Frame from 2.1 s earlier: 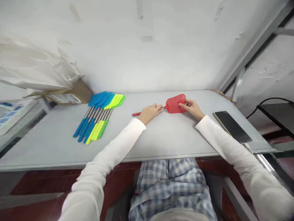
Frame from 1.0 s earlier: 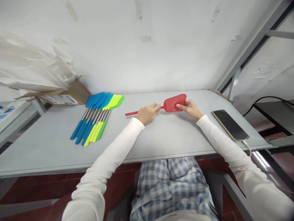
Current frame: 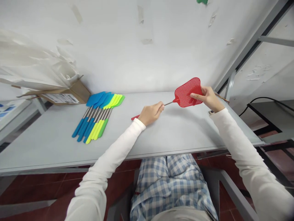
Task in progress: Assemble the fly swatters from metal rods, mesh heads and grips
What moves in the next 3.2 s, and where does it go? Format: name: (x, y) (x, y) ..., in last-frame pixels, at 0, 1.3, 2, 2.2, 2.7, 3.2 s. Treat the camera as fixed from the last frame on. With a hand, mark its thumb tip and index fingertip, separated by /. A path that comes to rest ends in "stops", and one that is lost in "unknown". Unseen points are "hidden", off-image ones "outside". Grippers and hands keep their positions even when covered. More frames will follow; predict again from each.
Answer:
red mesh swatter head: (188, 93) hidden (193, 98) stops
red grip: (135, 117) hidden (153, 117) (155, 115) hidden hidden
telescopic metal rod: (166, 104) (140, 120) (152, 92) (156, 92) (156, 98) (159, 103)
left hand: (164, 107)/(163, 110) (140, 118)/(138, 124) (149, 76)/(154, 89) (158, 85)/(161, 93) (159, 104)/(159, 111) (160, 105)/(161, 112)

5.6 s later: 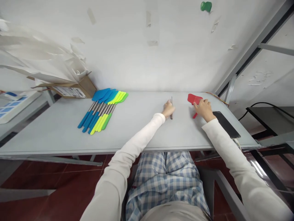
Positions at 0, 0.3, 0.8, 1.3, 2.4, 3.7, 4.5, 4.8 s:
red mesh swatter head: (195, 99) (186, 96) stops
red grip: (196, 115) (193, 114) (196, 113) (202, 120) stops
telescopic metal rod: (172, 108) (178, 102) (165, 106) (128, 109) (125, 115) stops
green mesh swatter head: (125, 97) (125, 97) (125, 97) (125, 97) (125, 97) (185, 90) (190, 94) (187, 99)
green grip: (107, 122) (107, 122) (107, 122) (107, 122) hidden hidden (159, 127) (169, 121)
telescopic metal rod: (113, 109) (113, 109) (113, 109) (113, 109) (113, 109) (174, 102) (161, 105) (163, 106)
left hand: (175, 110)/(175, 102) (178, 113)/(181, 104) (164, 112)/(168, 109) (122, 112)/(125, 108) (120, 113)/(118, 112) (174, 104)/(171, 104) (161, 101)/(159, 105) (165, 108)/(168, 103)
right hand: (195, 104)/(200, 102) (189, 100)/(188, 97) (195, 113)/(193, 109) (178, 110)/(177, 107) (167, 112)/(163, 111) (186, 90)/(180, 90) (191, 89)/(196, 88) (188, 93)/(193, 89)

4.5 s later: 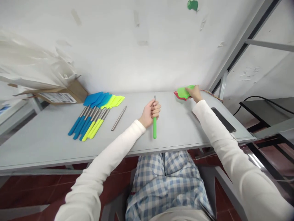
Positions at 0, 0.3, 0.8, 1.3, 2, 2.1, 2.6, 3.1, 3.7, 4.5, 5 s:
green mesh swatter head: (185, 92) (182, 97) (182, 97) (169, 92) (178, 92) (178, 93) (178, 97) stops
green grip: (155, 128) (165, 120) (159, 122) (158, 123) (158, 123) (158, 122) (156, 123) (155, 125) (155, 115) (149, 111) (159, 110)
telescopic metal rod: (155, 104) (157, 105) (159, 104) (158, 106) (158, 106) (157, 106) (159, 106) (160, 106) (149, 101) (143, 101) (151, 99)
left hand: (156, 101)/(154, 105) (160, 107)/(164, 103) (160, 103)/(166, 103) (159, 104)/(163, 104) (160, 107)/(162, 106) (160, 106)/(162, 106) (161, 104)/(166, 104) (163, 106)/(166, 107) (148, 99)/(151, 102) (141, 91)/(139, 93) (149, 88)/(151, 93)
right hand: (186, 87)/(190, 86) (183, 91)/(187, 87) (180, 100)/(185, 96) (176, 96)/(173, 91) (183, 97)/(181, 95) (182, 98)/(180, 96) (166, 100)/(161, 97) (167, 100)/(164, 101) (162, 102)/(158, 103) (152, 111)/(155, 121) (161, 113)/(162, 121)

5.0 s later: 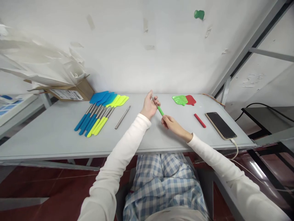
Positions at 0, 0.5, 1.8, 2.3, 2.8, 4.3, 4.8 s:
green grip: (161, 112) (156, 114) (195, 113) stops
telescopic metal rod: (154, 101) (147, 104) (128, 111) (125, 112) (122, 116) stops
yellow mesh swatter head: (123, 100) (123, 100) (123, 100) (123, 100) (123, 100) (173, 97) (179, 97)
yellow grip: (101, 126) (101, 126) (101, 126) (101, 126) hidden (153, 129) (157, 130)
telescopic metal rod: (110, 112) (110, 112) (110, 112) (110, 112) (110, 112) (164, 110) (169, 105)
left hand: (153, 91)/(154, 95) (149, 96)/(144, 102) (132, 116)/(133, 108) (124, 119)/(126, 115) (110, 118)/(110, 114) (165, 117)/(165, 115) (172, 107)/(171, 108)
right hand: (163, 115)/(164, 123) (157, 114)/(158, 117) (196, 115)/(196, 114) (167, 110)/(167, 110) (169, 109)/(167, 109) (172, 96)/(170, 104) (173, 97)/(174, 104)

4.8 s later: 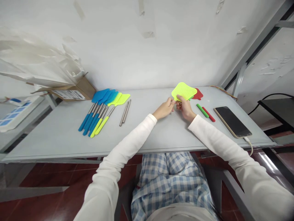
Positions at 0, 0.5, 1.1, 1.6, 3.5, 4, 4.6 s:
yellow mesh swatter head: (184, 91) (181, 89) (172, 75) (175, 78) (201, 95) (204, 95) (204, 95)
yellow grip: (160, 129) (165, 130) (166, 136) (162, 144) (149, 158) (149, 154) hidden
telescopic metal rod: (173, 101) (174, 107) (171, 101) (171, 104) (166, 109) (170, 110) (168, 100)
left hand: (176, 102)/(175, 104) (178, 100)/(176, 106) (173, 97)/(172, 105) (171, 107)/(171, 113) (163, 123)/(164, 127) (166, 122)/(168, 126) (156, 102)/(157, 107)
right hand: (177, 92)/(178, 100) (188, 83)/(186, 95) (180, 72)/(179, 79) (182, 76)/(181, 79) (199, 87)/(207, 89) (175, 68)/(170, 78) (170, 75)/(169, 81)

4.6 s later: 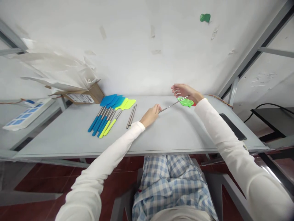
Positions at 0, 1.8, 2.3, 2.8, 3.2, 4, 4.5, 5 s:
yellow grip: hidden (181, 119) (196, 111) (195, 111) (197, 112) (198, 115) (199, 117) (199, 117)
telescopic metal rod: (171, 106) (132, 104) (139, 107) (136, 110) (136, 110) (133, 118) stops
yellow fly swatter: (118, 115) (118, 115) (118, 115) (118, 115) (118, 115) (119, 113) (167, 112) (171, 112)
left hand: (160, 107)/(161, 112) (130, 91)/(125, 96) (143, 115)/(141, 105) (136, 116)/(136, 110) (134, 118)/(134, 110) (122, 117)/(120, 115) (168, 118)/(168, 110) (175, 104)/(174, 109)
right hand: (173, 85)/(173, 89) (180, 123)/(180, 129) (197, 115)/(197, 110) (195, 112)/(196, 110) (196, 112)/(198, 110) (199, 109)/(200, 102) (175, 96)/(170, 96) (173, 93)/(173, 98)

